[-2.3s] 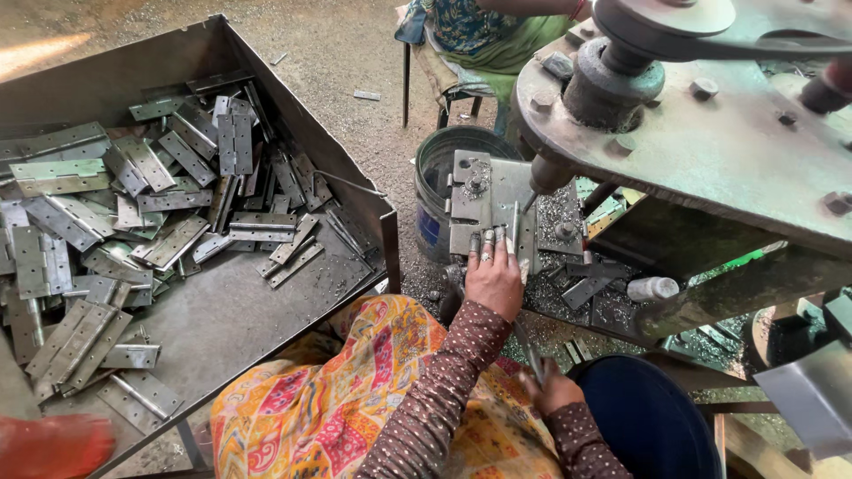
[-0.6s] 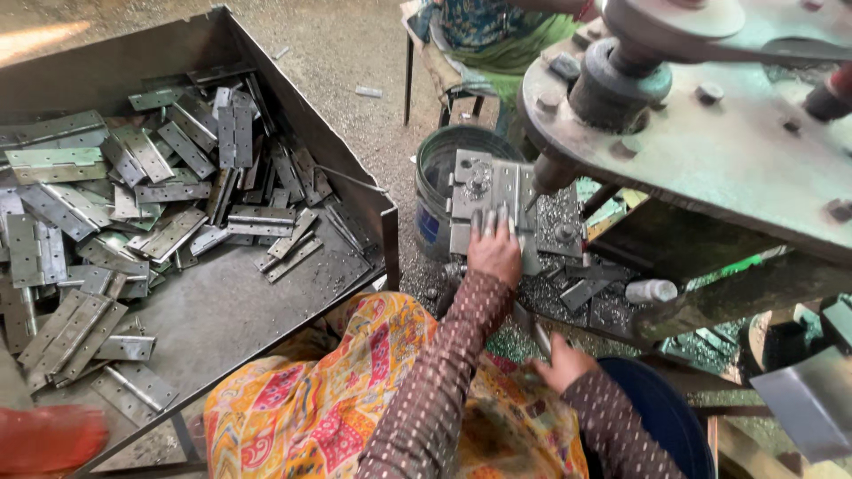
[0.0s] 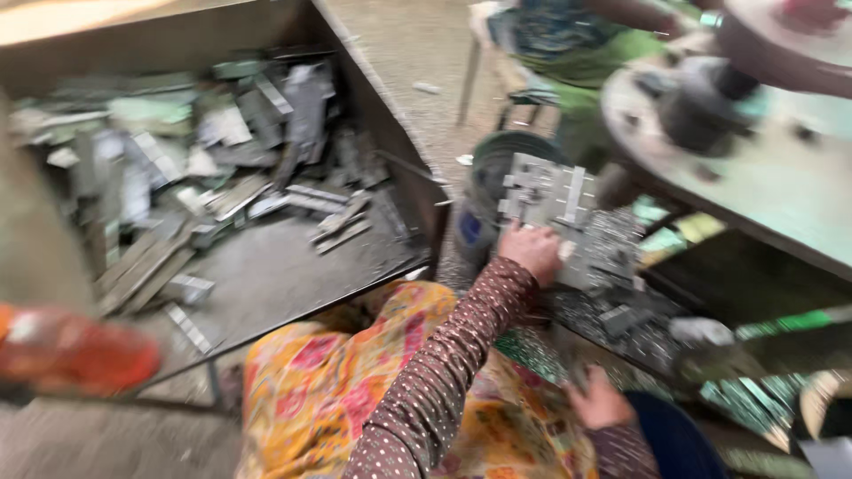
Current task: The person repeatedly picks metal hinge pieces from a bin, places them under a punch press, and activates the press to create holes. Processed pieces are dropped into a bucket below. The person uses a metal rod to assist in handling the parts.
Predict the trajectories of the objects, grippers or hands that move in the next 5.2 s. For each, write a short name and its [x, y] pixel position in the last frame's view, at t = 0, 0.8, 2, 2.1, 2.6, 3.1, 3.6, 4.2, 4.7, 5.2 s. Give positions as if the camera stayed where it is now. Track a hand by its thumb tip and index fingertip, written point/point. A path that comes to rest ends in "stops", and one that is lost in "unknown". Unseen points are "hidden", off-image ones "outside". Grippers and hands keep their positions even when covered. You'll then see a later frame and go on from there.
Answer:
curved metal press lever: [564, 349] [575, 322] [551, 305] [555, 303] [574, 317] [547, 349] [554, 329] [557, 336] [552, 347] [563, 329]
steel hinge: [341, 218] [334, 215] [435, 259] [486, 273] [560, 248] [560, 237] [552, 230] [560, 220] [559, 219] [561, 199]
left hand: [556, 254]/[548, 246] [336, 235]/[327, 219] [408, 271]/[406, 256] [456, 278]/[457, 263] [554, 287]/[539, 265] [545, 274]/[543, 261] [543, 258]/[541, 246] [547, 266]/[546, 249] [530, 274]/[529, 272] [549, 243]/[544, 229]
right hand: [564, 377]/[587, 366] [625, 342]/[644, 333] [592, 325]/[603, 318] [591, 325]/[601, 318] [589, 326]/[597, 316] [548, 382]/[567, 366] [553, 368]/[578, 363] [550, 376]/[577, 375] [545, 382]/[568, 384] [554, 359]/[586, 355]

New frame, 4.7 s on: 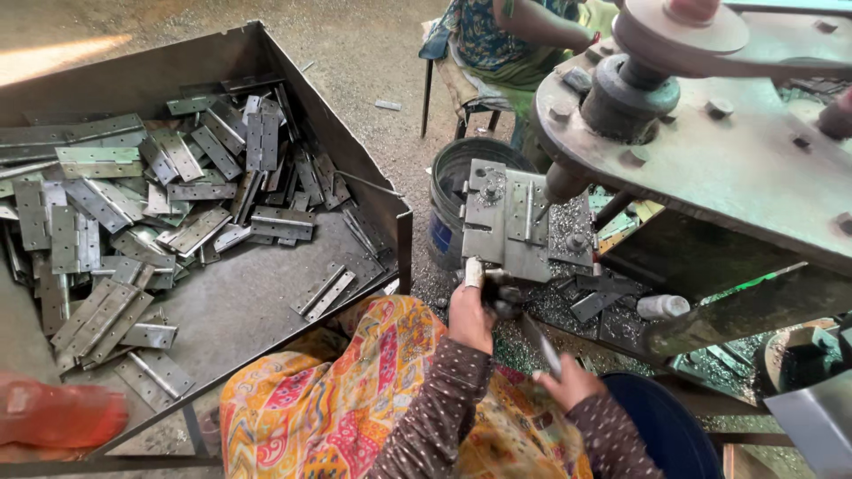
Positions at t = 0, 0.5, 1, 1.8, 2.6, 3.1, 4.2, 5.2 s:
curved metal press lever: [538, 338] [546, 319] [535, 347] [547, 324] [549, 321] [530, 347] [541, 318] [529, 345]
steel hinge: [527, 212] [528, 193] [528, 185] [564, 271] [531, 241] [526, 235] [523, 220] [527, 202]
left hand: [505, 268]/[505, 267] [522, 236]/[516, 223] [518, 224]/[516, 220] [541, 281]/[532, 268] [529, 270]/[517, 252] [523, 258]/[519, 249] [520, 251]/[517, 244] [521, 242]/[517, 237]
right hand: [535, 373]/[557, 372] [540, 349]/[571, 342] [533, 375]/[551, 369] [583, 321]/[624, 305] [576, 323]/[598, 305] [532, 372]/[548, 365] [541, 352]/[566, 344] [527, 375]/[543, 371]

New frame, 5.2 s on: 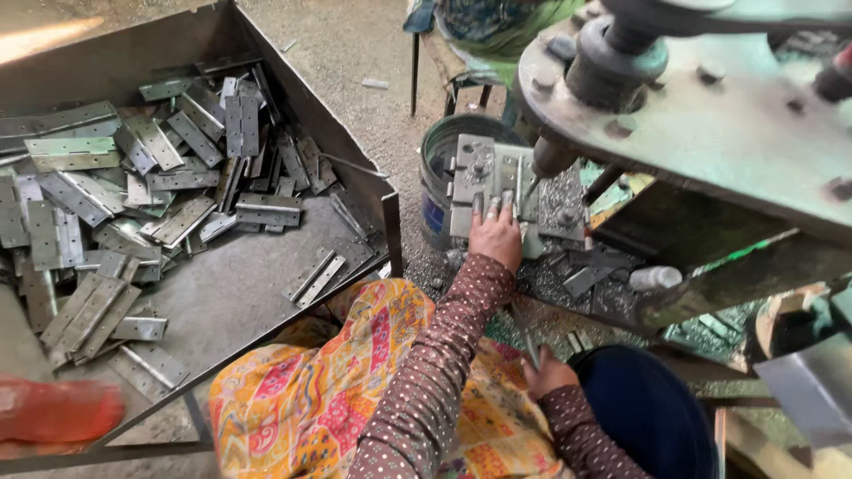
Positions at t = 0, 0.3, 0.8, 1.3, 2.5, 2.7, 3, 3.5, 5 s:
curved metal press lever: [523, 333] [534, 306] [525, 325] [518, 296] [528, 296] [526, 289] [524, 291] [529, 296] [541, 304]
steel hinge: [516, 189] [516, 177] [513, 167] stops
steel hinge: [317, 278] [317, 278] [317, 278] [317, 278] [310, 259] [309, 279] [306, 278] [312, 280] [526, 216]
left hand: [511, 230]/[508, 225] [510, 228]/[508, 224] [509, 211]/[504, 212] [383, 274]/[372, 262] [312, 277]/[301, 274] [308, 282]/[293, 279] [302, 283]/[289, 275] [309, 285]/[307, 270] [526, 255]/[518, 242]
right hand: [522, 362]/[539, 358] [534, 346]/[557, 340] [527, 352]/[546, 346] [559, 317]/[568, 320] [561, 311]/[574, 314] [560, 307]/[571, 312] [559, 309]/[569, 310] [560, 311]/[567, 310] [552, 330]/[566, 320]

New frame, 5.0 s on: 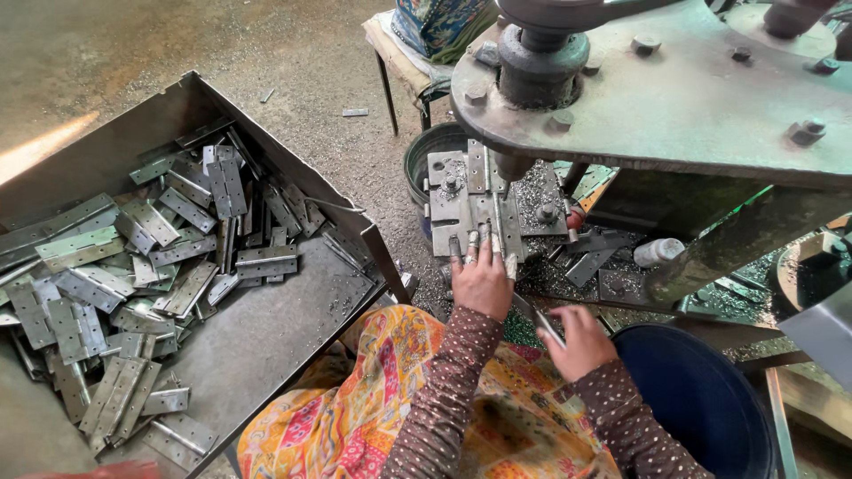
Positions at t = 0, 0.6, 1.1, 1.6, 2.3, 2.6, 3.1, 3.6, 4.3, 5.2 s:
curved metal press lever: [530, 311] [528, 306] [527, 324] [520, 324] [523, 326] [523, 313] [528, 319] [529, 320] [519, 308] [525, 331]
steel hinge: [497, 228] [488, 216] [484, 211] [480, 190] [479, 185] [477, 182] [479, 186] [510, 266] [459, 223] [490, 224]
left hand: [502, 266]/[493, 255] [491, 241]/[486, 235] [487, 243]/[485, 241] [483, 235]/[482, 229] [481, 220]/[478, 214] [480, 220]/[477, 216] [479, 227]/[477, 221] [501, 279]/[496, 271] [466, 247]/[440, 232] [488, 253]/[483, 242]
right hand: [545, 337]/[558, 324] [535, 344]/[557, 337] [534, 353]/[552, 343] [528, 365]/[545, 354] [529, 363]/[551, 357] [528, 351]/[552, 346] [533, 342]/[551, 337] [546, 312]/[566, 294] [545, 315]/[561, 300] [528, 368]/[545, 348]

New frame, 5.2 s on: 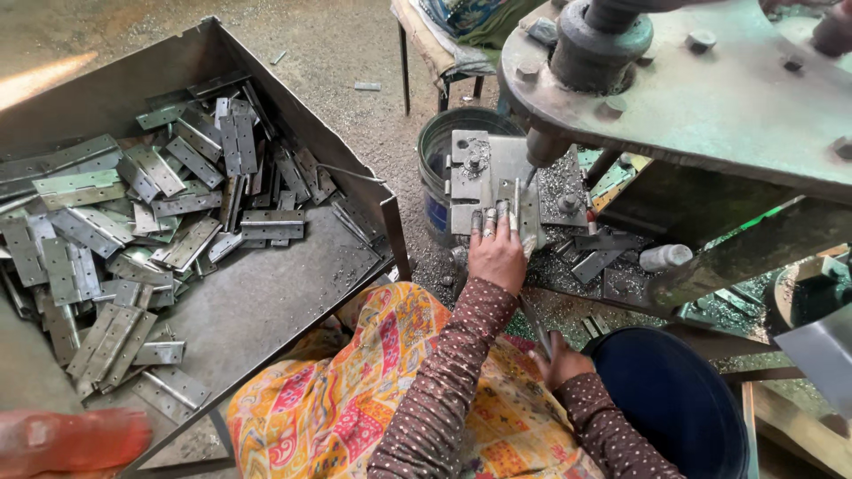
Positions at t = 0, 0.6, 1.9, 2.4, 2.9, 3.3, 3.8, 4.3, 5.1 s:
curved metal press lever: [534, 323] [529, 333] [532, 320] [538, 312] [545, 309] [539, 284] [544, 279] [549, 275] [522, 286]
steel hinge: [518, 213] [511, 212] [510, 185] [510, 177] [504, 163] stops
steel hinge: [273, 225] [273, 225] [273, 225] [273, 225] [273, 225] [273, 225] [278, 220] [286, 251] [345, 249]
dark folded steel hinge: hidden hidden hidden hidden hidden [259, 236] [286, 220] [279, 220] [279, 220]
left hand: [513, 242]/[508, 230] [510, 237]/[504, 235] [510, 228]/[506, 219] [510, 215]/[505, 214] [490, 237]/[488, 218] [301, 254]/[293, 233] [272, 229]/[273, 206] [280, 264]/[269, 257] [352, 260]/[331, 241]
right hand: [534, 361]/[552, 342] [537, 367]/[552, 356] [532, 351]/[555, 349] [538, 347]/[564, 342] [553, 340]/[575, 326] [578, 302]/[590, 290] unknown

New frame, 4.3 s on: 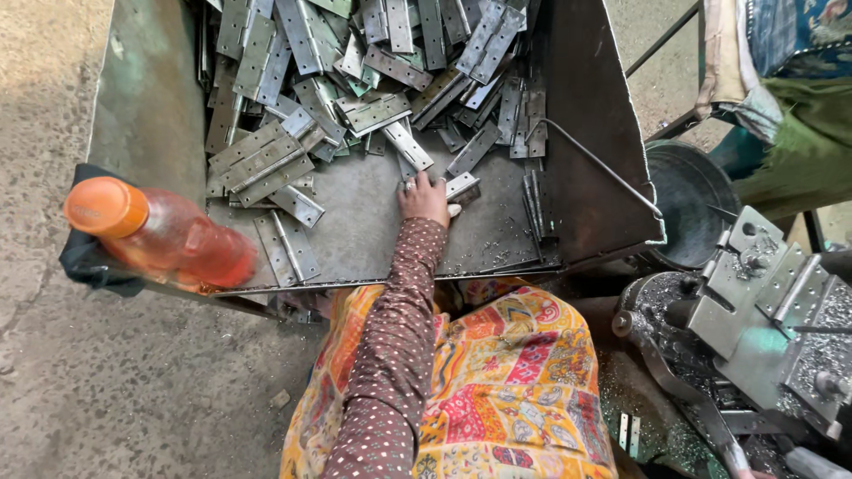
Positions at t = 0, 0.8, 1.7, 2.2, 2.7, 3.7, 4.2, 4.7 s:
curved metal press lever: [692, 403] [681, 409] [674, 424] [664, 428] [640, 433] [640, 430] [704, 440] [744, 470]
steel hinge: [457, 190] [582, 270] [763, 348] [748, 348] [763, 329] [781, 288] [752, 336] [824, 393]
left hand: [442, 199]/[438, 185] [582, 287]/[570, 248] [738, 371]/[736, 345] [721, 373]/[717, 352] [726, 357]/[722, 342] [740, 324]/[730, 312] [714, 385]/[710, 365] [815, 406]/[808, 390]
right hand: [709, 440]/[722, 447] [675, 467]/[698, 470] [652, 468]/[680, 467] [640, 465]/[664, 468] [623, 470]/[646, 465] [627, 459]/[648, 467] [727, 470]/[754, 469] outside

